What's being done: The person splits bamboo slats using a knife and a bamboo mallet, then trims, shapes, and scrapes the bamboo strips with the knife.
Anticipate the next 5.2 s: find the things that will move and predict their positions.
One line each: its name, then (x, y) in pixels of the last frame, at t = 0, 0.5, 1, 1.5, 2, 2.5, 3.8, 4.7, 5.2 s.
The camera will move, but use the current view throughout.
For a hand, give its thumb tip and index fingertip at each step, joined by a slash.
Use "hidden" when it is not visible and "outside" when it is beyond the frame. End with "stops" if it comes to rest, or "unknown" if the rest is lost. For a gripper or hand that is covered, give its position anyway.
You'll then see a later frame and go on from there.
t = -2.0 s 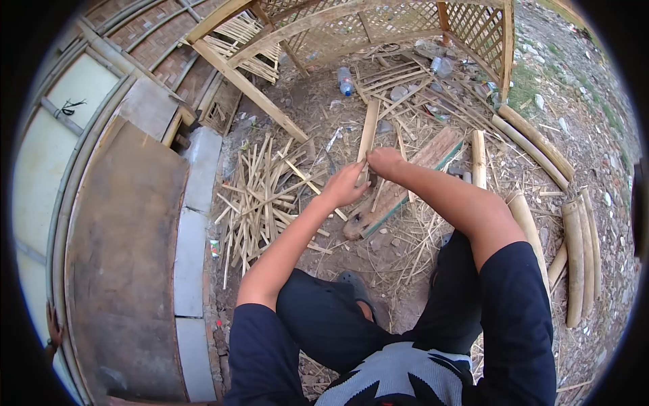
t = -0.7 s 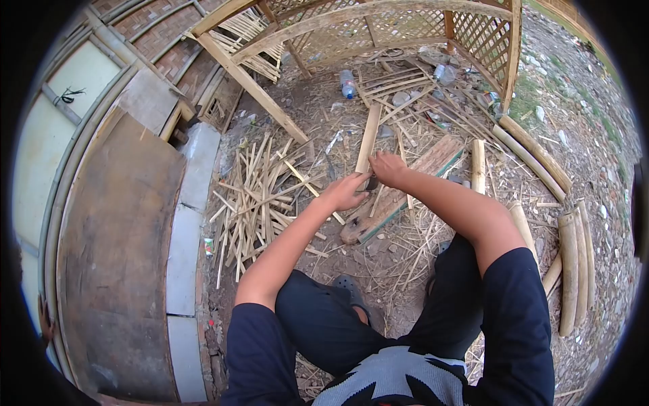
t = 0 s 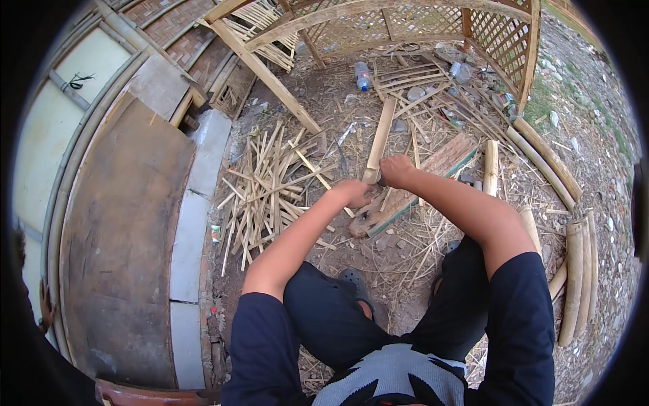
large knife with shiny handle: (381, 182) (382, 181) (385, 181) (388, 178) (386, 186) (392, 177) (438, 156) hidden hidden
thin bamboo strip: (388, 193) (388, 193) (388, 193) (388, 193) (388, 193) (388, 193) (401, 159) (419, 162) (350, 129)
left hand: (372, 202)/(371, 191) (371, 202)/(369, 191) (371, 201)/(369, 191) (373, 197)/(373, 189) (370, 201)/(369, 192) (367, 203)/(366, 193) (385, 203)/(375, 197) (396, 201)/(397, 204) (344, 183)/(346, 183)
right hand: (388, 179)/(387, 168) (389, 174)/(388, 169) (399, 177)/(400, 172) (403, 174)/(405, 168) (399, 196)/(405, 195) (397, 173)/(408, 174) (445, 168)/(447, 167) (441, 165)/(442, 163) (444, 166)/(444, 161)

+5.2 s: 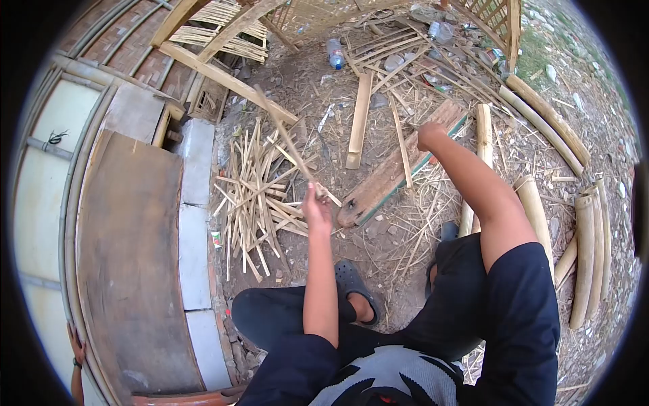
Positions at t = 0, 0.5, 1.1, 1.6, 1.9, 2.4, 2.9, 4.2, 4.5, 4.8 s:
large knife with shiny handle: hidden (417, 128) (415, 130) (415, 134) (409, 134) (406, 143) (403, 143) (399, 138) (394, 133) (399, 132)
thin bamboo strip: (402, 140) (402, 140) (402, 140) (401, 145) (377, 141) (250, 197) (256, 203) hidden hidden hidden
left hand: (310, 184)/(314, 182) (321, 194)/(331, 193) (412, 191)/(411, 198) (411, 184)/(413, 189) (384, 177)/(389, 179) (292, 215)/(294, 213) (261, 220)/(258, 227) (357, 170)/(350, 159) (358, 167)/(353, 152) (360, 177)/(352, 167)
right hand: (424, 145)/(425, 138) (426, 146)/(426, 138) (421, 152)/(424, 146) (424, 157)/(423, 150) (420, 155)/(421, 147) (419, 164)/(418, 148) (418, 163)/(416, 150) (405, 162)/(409, 156) (402, 151)/(408, 148) (410, 148)/(415, 149)

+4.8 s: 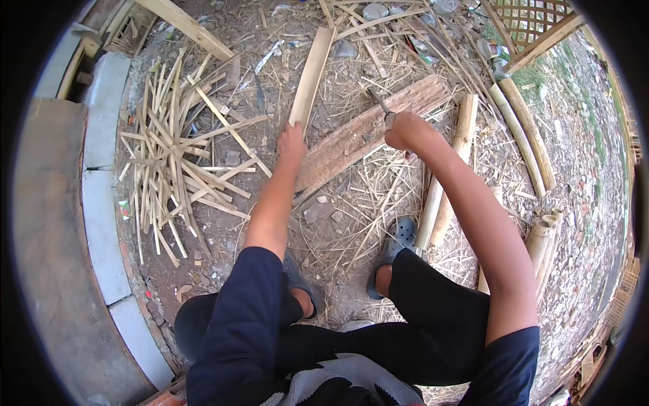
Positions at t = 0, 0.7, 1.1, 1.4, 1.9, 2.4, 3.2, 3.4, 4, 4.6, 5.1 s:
large knife with shiny handle: (385, 109) (412, 93) (406, 136) (398, 179) (394, 173) (401, 184) (391, 172) (399, 194) (393, 66) (325, 84) (379, 82)
wide bamboo slat: (309, 80) (292, 74) (279, 129) (278, 138) (270, 128) (275, 134) (295, 118) (293, 121) (286, 129) (285, 121) (308, 113)
left hand: (305, 144)/(296, 129) (270, 100)/(255, 85) (264, 151)/(252, 133) (257, 168)/(258, 147) (198, 90)/(195, 124) (231, 138)/(208, 152) (199, 96)/(204, 97) (169, 86)/(191, 103) (133, 46)/(176, 82) (170, 77)/(212, 66) (349, 121)/(281, 81)
right hand: (397, 136)/(400, 136) (422, 110)/(425, 111) (425, 142)/(426, 141) (420, 184)/(420, 178) (410, 175)/(420, 167) (409, 201)/(421, 183) (407, 183)/(416, 172) (413, 203)/(423, 204) (396, 119)/(387, 123) (341, 197)/(357, 186) (381, 166)/(384, 175)

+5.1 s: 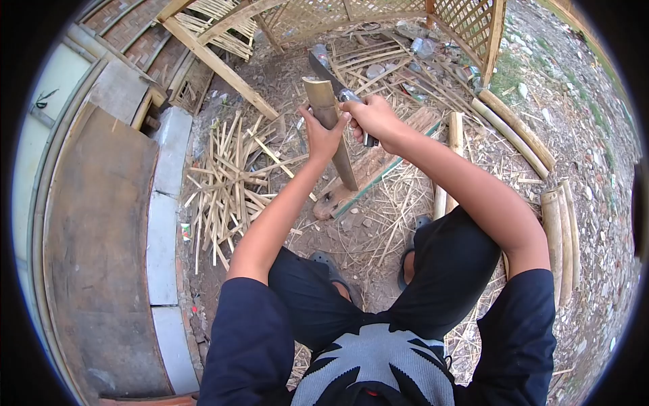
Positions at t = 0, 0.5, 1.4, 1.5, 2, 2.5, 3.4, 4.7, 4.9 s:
large knife with shiny handle: (336, 84) (341, 70) (329, 116) (329, 122) (353, 119) (378, 112) (401, 115) (362, 185) (365, 188)
wide bamboo slat: (334, 137) (330, 141) (331, 152) (326, 156) (329, 160) (341, 112) (303, 145) (311, 143) (310, 144)
left hand: (343, 113)/(314, 103) (330, 109)/(319, 96) (272, 94)/(296, 89) (274, 94)/(293, 93) (310, 118)/(306, 122) (288, 137)/(288, 115) (288, 110)/(279, 114) (258, 93)/(278, 109) (256, 95)/(276, 111)
right hand: (343, 106)/(350, 116) (345, 93)/(354, 101) (327, 129)/(341, 136) (324, 135)/(336, 142) (342, 123)/(341, 127) (377, 96)/(375, 98) (395, 114)/(394, 119) (365, 207)/(375, 205) (367, 209)/(376, 207)

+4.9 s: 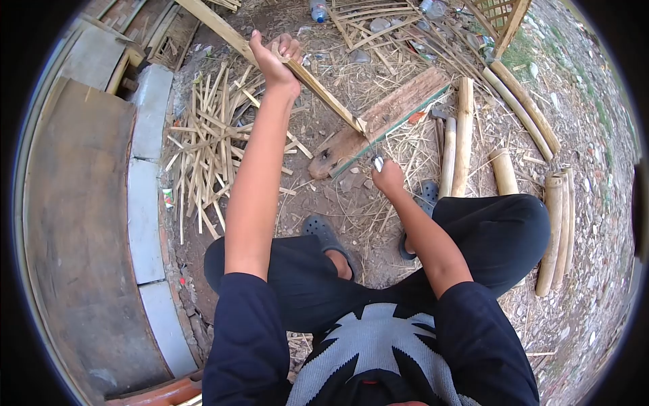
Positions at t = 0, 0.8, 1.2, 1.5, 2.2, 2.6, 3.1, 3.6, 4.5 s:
large knife with shiny handle: (371, 147) (370, 142) (369, 87) (385, 142) (368, 150) (382, 60) (383, 129) (380, 161) (378, 159)
left hand: (255, 31)/(280, 52) (265, 21)/(288, 41) (267, 24)/(291, 45) (259, 24)/(285, 45) (263, 26)/(288, 46) (268, 21)/(291, 44) (267, 24)/(291, 45) (262, 28)/(287, 48) (267, 25)/(289, 46)
right hand: (374, 170)/(383, 169) (379, 173)/(386, 164) (375, 124)/(382, 118) (380, 165)/(386, 157) (378, 178)/(385, 169) (375, 96)/(387, 94) (379, 149)/(389, 147) (383, 186)/(392, 182) (381, 185)/(389, 182)

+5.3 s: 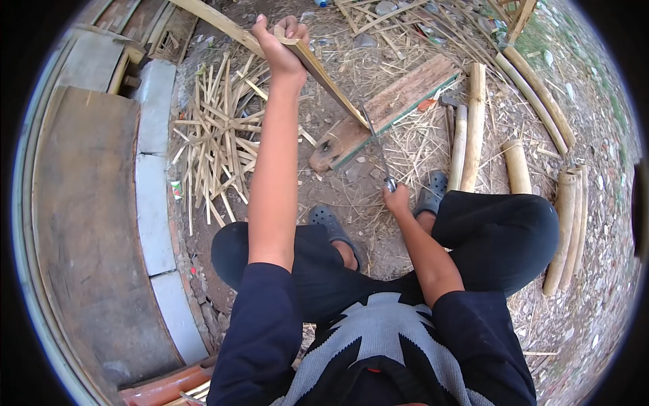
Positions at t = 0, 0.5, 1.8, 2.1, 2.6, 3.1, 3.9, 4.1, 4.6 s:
large knife with shiny handle: (381, 155) (381, 150) (373, 183) (373, 183) (380, 162) (373, 149) (372, 38) (318, 57) (286, 81)
wide bamboo slat: (328, 83) (326, 85) (310, 83) (310, 93) (307, 88) (296, 81) (315, 82) (320, 82) (322, 82)
left hand: (261, 16)/(288, 36) (252, 20)/(280, 40) (297, 29)/(293, 17) (290, 42)/(285, 41) (279, 37)/(271, 35) (250, 26)/(243, 28) (287, 25)/(277, 30) (294, 27)/(283, 33) (302, 26)/(289, 28)
right hand: (384, 188)/(395, 186) (386, 173)/(399, 165) (291, 85)/(319, 59) (347, 130)/(365, 101) (389, 200)/(398, 191) (383, 178)/(396, 180) (392, 94)/(400, 103) (361, 113)/(373, 115) (336, 123)/(354, 128)

